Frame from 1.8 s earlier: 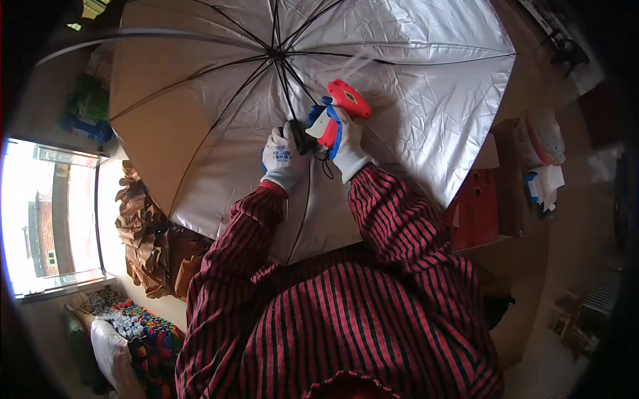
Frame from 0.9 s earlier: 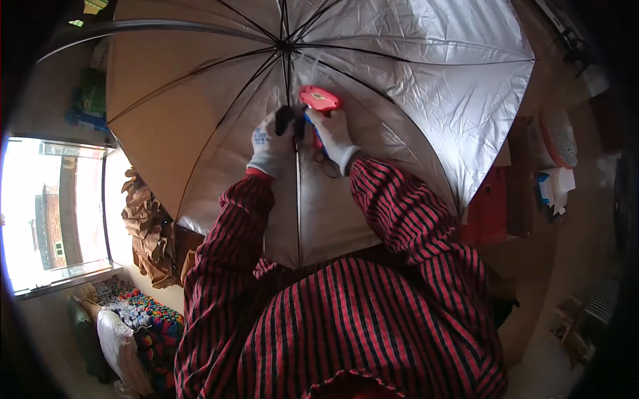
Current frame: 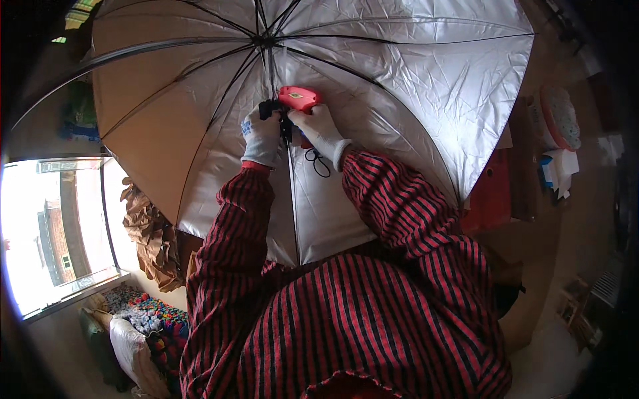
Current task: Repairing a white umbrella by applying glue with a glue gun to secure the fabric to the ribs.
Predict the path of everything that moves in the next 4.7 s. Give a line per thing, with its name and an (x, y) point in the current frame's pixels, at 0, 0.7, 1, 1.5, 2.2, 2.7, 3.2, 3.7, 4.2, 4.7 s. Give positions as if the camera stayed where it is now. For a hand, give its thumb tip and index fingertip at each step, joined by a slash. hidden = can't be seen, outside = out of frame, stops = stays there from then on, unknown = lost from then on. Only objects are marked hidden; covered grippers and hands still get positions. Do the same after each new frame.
open silver-white umbrella: (284, 72) (279, 69) (280, 68) (279, 68) (280, 62) (286, 60) (287, 60) (277, 62) (282, 51) (286, 51)
red tagging gun with long cord loop: (300, 102) (309, 94) (310, 94) (306, 95) (302, 92) (303, 93) (303, 95) (318, 111) (291, 79) (273, 81)
left hand: (276, 110)/(276, 108) (270, 109)/(275, 103) (270, 108)/(275, 104) (275, 108)/(278, 104) (271, 114)/(270, 113) (279, 110)/(280, 107) (280, 107)/(278, 102) (276, 107)/(271, 100) (283, 121)/(276, 110) (283, 123)/(275, 111)
right hand: (290, 112)/(290, 109) (304, 125)/(298, 111) (303, 115)/(294, 113) (290, 104)/(284, 109) (292, 121)/(291, 118) (292, 116)/(291, 115) (294, 98)/(287, 103) (312, 124)/(313, 120) (281, 93)/(287, 91) (269, 91)/(273, 86)

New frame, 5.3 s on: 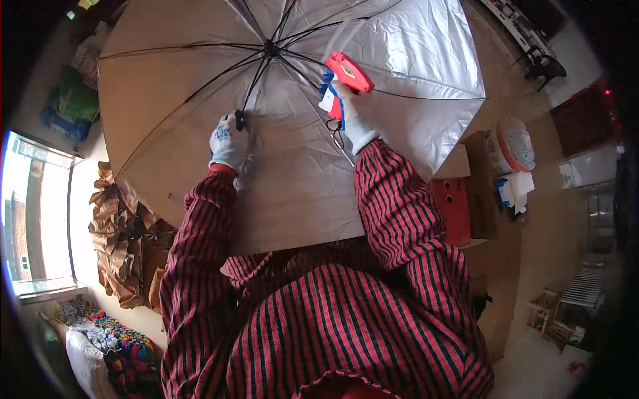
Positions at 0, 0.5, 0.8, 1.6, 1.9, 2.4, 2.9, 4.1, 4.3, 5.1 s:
open silver-white umbrella: (283, 77) (273, 74) (286, 85) (268, 85) (271, 86) (276, 88) (273, 89) stops
red tagging gun with long cord loop: (346, 78) (337, 92) (326, 124) (319, 106) (298, 116) (287, 117) (292, 116) (294, 116) (295, 115) (301, 125)
left hand: (243, 124)/(239, 114) (219, 107)/(200, 96) (291, 137)/(269, 117) (260, 143)/(250, 125) (262, 136)/(256, 125) (260, 123)/(257, 118) (256, 123)/(254, 117) (250, 124)/(251, 123) (254, 123)/(254, 122) (258, 124)/(258, 123)
right hand: (336, 83)/(338, 76) (329, 96)/(326, 91) (318, 129)/(319, 125) (311, 116)/(311, 109) (288, 122)/(288, 117) (272, 126)/(269, 136) (282, 119)/(276, 121) (284, 117)/(273, 123) (279, 120)/(270, 122) (289, 128)/(285, 135)

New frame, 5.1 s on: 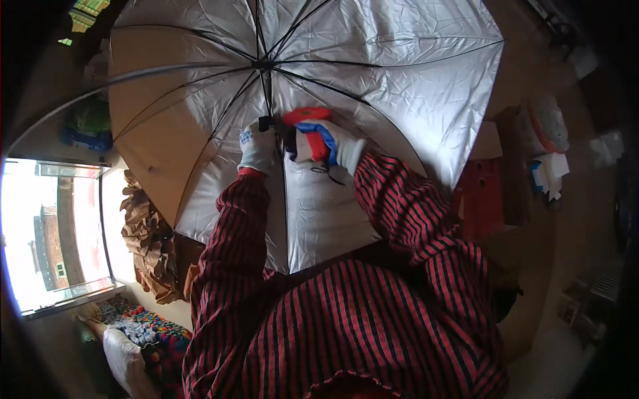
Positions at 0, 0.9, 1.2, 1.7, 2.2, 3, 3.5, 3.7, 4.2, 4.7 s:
open silver-white umbrella: (282, 89) (288, 94) (276, 103) (282, 106) (292, 108) (290, 107) (295, 104) (297, 106) (299, 106) (293, 108)
red tagging gun with long cord loop: (310, 123) (491, 204) stops
red tagging gun with short cord loop: hidden hidden (483, 223) (493, 218) (463, 204) (429, 95) (311, 165) (310, 170) (314, 170) (314, 167)
left hand: (273, 125)/(274, 123) (287, 160)/(278, 152) (280, 164)/(272, 159) (282, 164)/(274, 158) (292, 163)/(282, 157) (288, 142)/(280, 143) (279, 143)/(277, 138) (277, 145)/(277, 142) (281, 142)/(281, 141) (288, 137)/(284, 142)
right hand: (303, 126)/(300, 134) (485, 196)/(484, 198) (471, 213)/(479, 209) (482, 215)/(500, 210) (455, 207)/(460, 207) (399, 93)/(391, 84) (299, 171)/(299, 174) (299, 179)/(299, 183) (299, 179)/(299, 181) (305, 187)/(306, 178)

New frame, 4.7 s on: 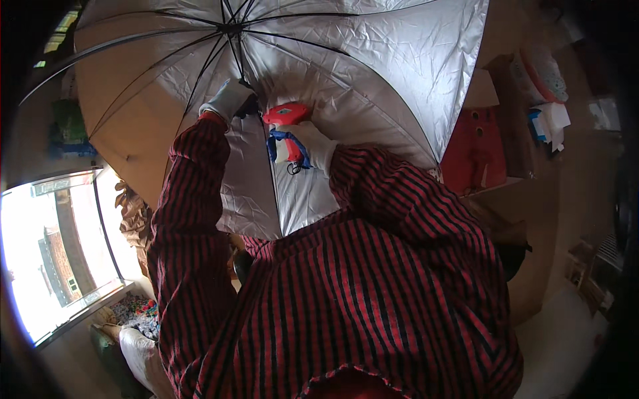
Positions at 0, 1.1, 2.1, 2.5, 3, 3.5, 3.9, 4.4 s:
open silver-white umbrella: (259, 62) (240, 45) (263, 57) (257, 63) (260, 57) (263, 53) (260, 57) (256, 60)
red tagging gun with short cord loop: (288, 120) (273, 85) (283, 116) (276, 127) (284, 118) stops
left hand: (257, 93)/(253, 98) (195, 75)/(189, 76) (258, 97)/(249, 97) (251, 106)/(248, 106) (256, 99)/(256, 103) (257, 93)/(260, 98) (251, 96)/(251, 100) (247, 97)/(247, 94)
right hand: (281, 142)/(281, 132) (260, 98)/(258, 98) (269, 133)/(272, 133) (265, 136)/(263, 139) (274, 125)/(271, 128) (279, 132)/(275, 135) (274, 123)/(268, 129) (271, 125)/(266, 131)

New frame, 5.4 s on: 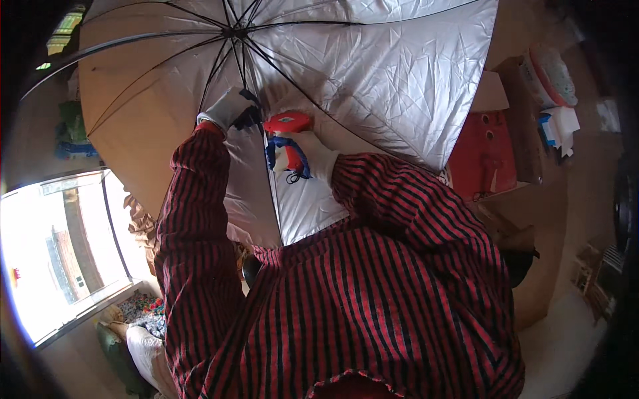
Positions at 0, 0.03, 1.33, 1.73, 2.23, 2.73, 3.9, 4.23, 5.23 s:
open silver-white umbrella: (261, 66) (261, 66) (259, 48) (255, 48) (265, 62) (261, 68) (266, 72) stops
red tagging gun with short cord loop: (289, 128) (289, 128) (283, 112) (300, 79) (294, 117) (315, 135) (289, 133) (289, 133) (290, 126)
left hand: (256, 105)/(257, 107) (258, 106)/(259, 107) (226, 103)/(224, 102) (222, 88)/(220, 90) (254, 105)/(251, 103) (258, 103)/(253, 103) (267, 106)/(264, 109) stops
right hand: (278, 138)/(275, 141) (279, 138)/(276, 140) (277, 124)/(275, 131) (293, 87)/(294, 82) (287, 127)/(286, 127) (305, 147)/(306, 149) (281, 143)/(285, 150) (281, 146)/(285, 151) (281, 127)/(279, 134)

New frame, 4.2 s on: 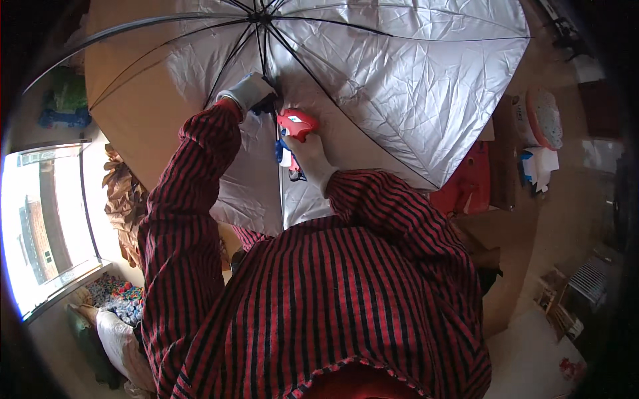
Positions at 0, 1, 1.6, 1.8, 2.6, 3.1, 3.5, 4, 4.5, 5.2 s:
open silver-white umbrella: (283, 55) (282, 53) (280, 44) (277, 44) (281, 44) (283, 43) (285, 41) (284, 40) (275, 29) (284, 38)
red tagging gun with short cord loop: (298, 126) (299, 118) (320, 100) (313, 102) (299, 112) (305, 106) (308, 103) (310, 102) (302, 77) (306, 93)
left hand: (275, 93)/(271, 100) (275, 95)/(271, 100) (249, 67)/(232, 56) (269, 79)/(254, 75) (270, 84)/(263, 81) (275, 80)/(271, 82) (271, 75)/(265, 76) (277, 76)/(271, 84) (213, 49)/(203, 42) (270, 72)/(260, 74)
right hand: (286, 139)/(289, 145) (290, 118)/(286, 125) (307, 111)/(308, 107) (302, 115)/(302, 113) (288, 125)/(289, 127) (297, 112)/(295, 113) (296, 127)/(290, 125) (299, 105)/(294, 111) (289, 88)/(288, 87) (294, 107)/(293, 107)

